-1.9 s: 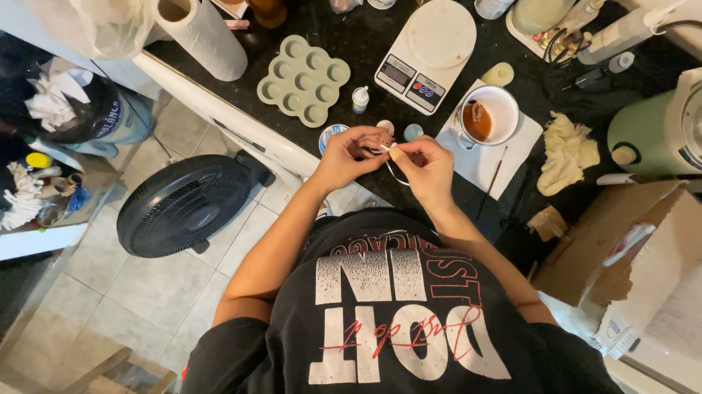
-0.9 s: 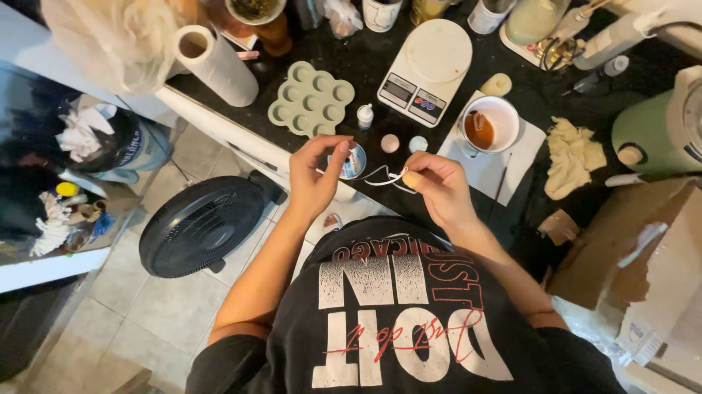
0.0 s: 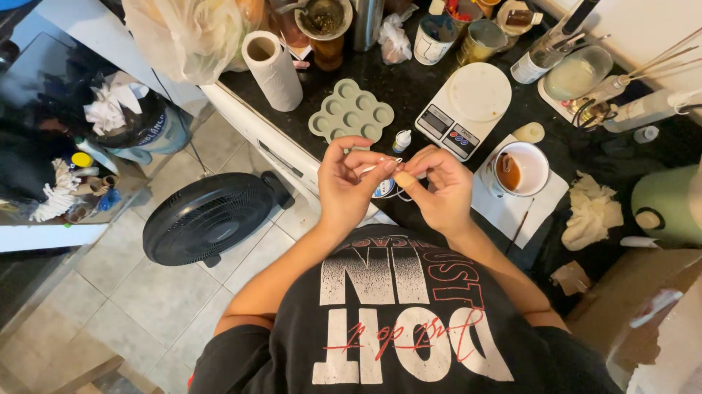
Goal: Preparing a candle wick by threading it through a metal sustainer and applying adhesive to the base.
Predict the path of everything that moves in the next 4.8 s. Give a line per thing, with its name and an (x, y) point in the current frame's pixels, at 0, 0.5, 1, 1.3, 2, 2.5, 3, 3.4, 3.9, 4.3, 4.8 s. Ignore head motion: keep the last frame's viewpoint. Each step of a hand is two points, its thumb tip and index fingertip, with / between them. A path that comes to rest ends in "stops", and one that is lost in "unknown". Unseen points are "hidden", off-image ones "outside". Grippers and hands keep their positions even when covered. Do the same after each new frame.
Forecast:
white wick cord: (393, 166) (399, 167) (420, 161) (423, 163) (416, 163) (416, 163) (409, 164) (408, 166) (412, 167) (404, 169) (406, 169)
left hand: (391, 162)/(370, 142) (400, 164)/(379, 144) (420, 167)/(412, 150) (420, 165)/(414, 153) (412, 165)/(404, 156) (410, 166)/(404, 158) (399, 165)/(393, 153) (412, 175)/(397, 148) (414, 170)/(414, 164) (414, 173)/(414, 166) (418, 177)/(417, 165)
right hand: (393, 174)/(410, 174) (402, 180)/(424, 178) (431, 167)/(438, 160) (421, 169)/(428, 154) (422, 164)/(427, 163) (423, 164)/(428, 165) (415, 166)/(418, 164) (418, 167)/(417, 164) (416, 173)/(418, 169) (411, 176)/(413, 175) (416, 174)/(416, 175)

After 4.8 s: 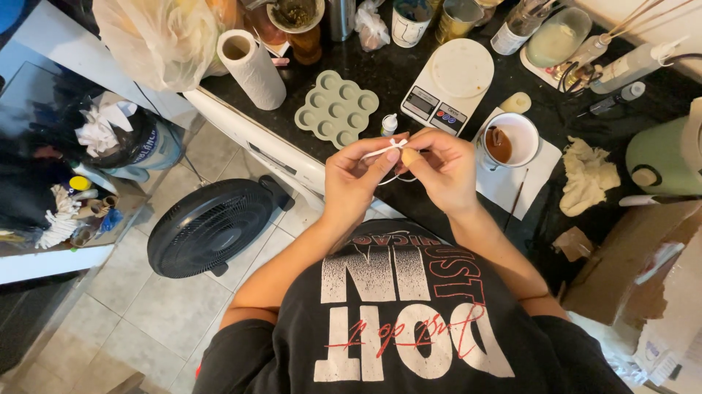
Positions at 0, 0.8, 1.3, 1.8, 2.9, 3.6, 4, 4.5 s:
white wick cord: (391, 147) (390, 149) (398, 171) (400, 171) (397, 159) (404, 143) (411, 144) (403, 149)
left hand: (402, 152)/(399, 141) (392, 150)/(396, 149) (398, 144)/(399, 140) (397, 143)/(398, 147) (394, 167)/(399, 156) (400, 144)/(399, 130) (407, 143)/(402, 130) (400, 151)/(397, 139)
right hand: (401, 152)/(402, 152) (398, 149)/(402, 149) (399, 151)/(406, 147) (410, 143)/(408, 144) (393, 168)/(398, 165) (412, 139)/(410, 148) (385, 166)/(392, 158) (398, 154)/(402, 147)

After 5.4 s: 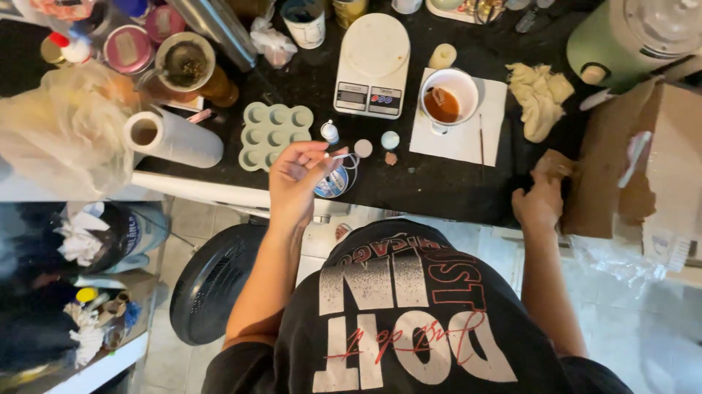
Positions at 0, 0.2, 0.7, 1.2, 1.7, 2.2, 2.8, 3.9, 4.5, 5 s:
white wick cord: (349, 160) (350, 158) (337, 163) (327, 158) (324, 167) (330, 162) stops
black wick trimmer scissors: hidden hidden (532, 140) (401, 198) (386, 189) (381, 184) (381, 190) stops
left hand: (334, 159)/(326, 144) (334, 160)/(326, 150) (325, 170)/(314, 165) (318, 175)/(306, 171) (323, 176)/(309, 168) (324, 172)/(311, 167) (320, 176)/(313, 169) (320, 171)/(316, 166) stops
right hand: (521, 190)/(532, 173) (515, 185)/(529, 172) (532, 173)/(542, 174) (414, 208)/(402, 205) (413, 200)/(397, 200) (411, 204)/(394, 198) (411, 211)/(395, 199) (398, 216)/(396, 213) (404, 210)/(392, 200) (401, 215)/(393, 209)

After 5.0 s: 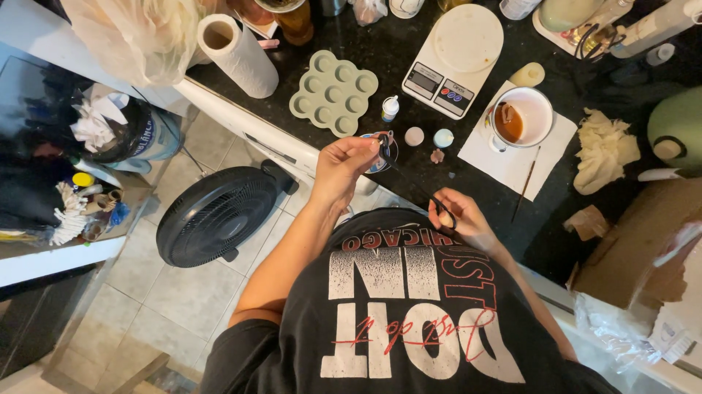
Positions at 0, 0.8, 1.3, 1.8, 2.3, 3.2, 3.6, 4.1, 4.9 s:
white wick cord: (388, 137) (383, 127) (387, 131) (404, 155) (398, 157) (385, 115) (383, 118) (384, 120) (381, 125)
black wick trimmer scissors: (421, 184) (427, 176) (447, 171) (449, 82) (374, 103) (434, 184) stops
left hand: (378, 147)/(375, 142) (377, 144)/(372, 137) (373, 133)/(364, 119) (402, 157)/(392, 138) (400, 163)/(396, 145) (388, 123)/(385, 123) (383, 128)/(382, 128) (383, 128)/(380, 126) (378, 133)/(378, 130)
right hand: (437, 216)/(427, 207) (449, 210)/(433, 201) (455, 217)/(450, 196) (405, 149)/(426, 133) (398, 150)/(412, 127) (457, 226)/(444, 198) (462, 222)/(447, 200) (460, 218)/(448, 201) (452, 220)/(452, 211)

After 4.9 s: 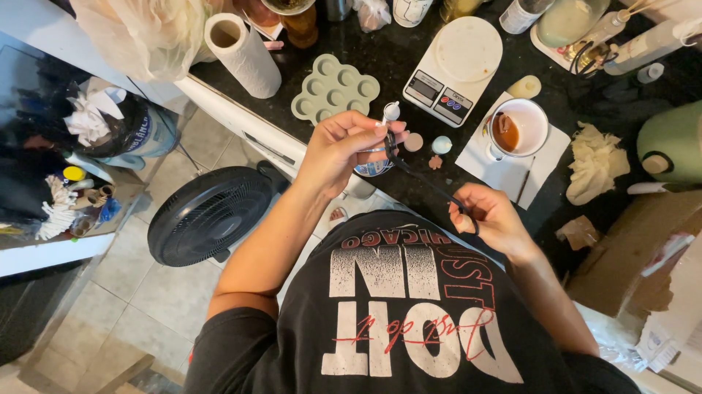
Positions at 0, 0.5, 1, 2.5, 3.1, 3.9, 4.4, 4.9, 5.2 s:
white wick cord: (384, 125) (386, 127) (397, 129) (398, 160) stops
black wick trimmer scissors: (432, 184) (435, 187) (455, 189) (537, 165) (552, 189) (542, 192) stops
small white glue bottle: (391, 112) (391, 112) (391, 112) (391, 112) (391, 112) (391, 112) (391, 112) (395, 108) (404, 119)
left hand: (384, 130)/(383, 127) (387, 133)/(387, 130) (402, 136)/(400, 132) (369, 116)/(369, 114) (385, 136)/(383, 133) (370, 161)/(365, 155) (375, 155)/(374, 152) (378, 115)/(374, 101) (405, 119)/(397, 98)
right hand: (451, 221)/(450, 212) (455, 222)/(448, 211) (470, 228)/(460, 212) (517, 200)/(536, 202) (530, 225)/(545, 220) (538, 222)/(553, 223) (439, 148)/(439, 139) (389, 120)/(402, 106) (396, 142)/(413, 127)

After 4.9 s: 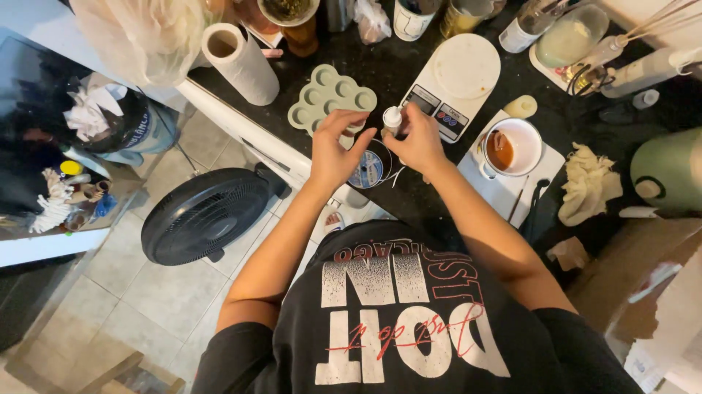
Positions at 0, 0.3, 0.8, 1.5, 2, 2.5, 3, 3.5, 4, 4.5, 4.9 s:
small white glue bottle: (392, 120) (398, 134) (419, 161) (448, 167) (457, 175) (458, 175) (462, 173) (468, 211) (470, 212) (498, 185) (563, 187)
left hand: (373, 129)/(370, 114) (399, 135)/(391, 114) (414, 180)/(416, 169) (392, 182)/(404, 178) (400, 182)/(411, 181) (402, 179)/(412, 176) (410, 173)/(419, 171) (426, 260)/(430, 267) (423, 268)/(433, 272) (463, 228)/(464, 231) (512, 187)/(494, 189)
right hand: (385, 132)/(399, 119) (390, 157)/(407, 143) (402, 168)/(420, 144) (452, 159)/(458, 148) (470, 166)/(469, 152) (478, 161)/(479, 151) (468, 166)/(479, 152) (459, 202)/(469, 186) (461, 204)/(473, 190) (486, 186)/(506, 159) (540, 211)/(584, 160)

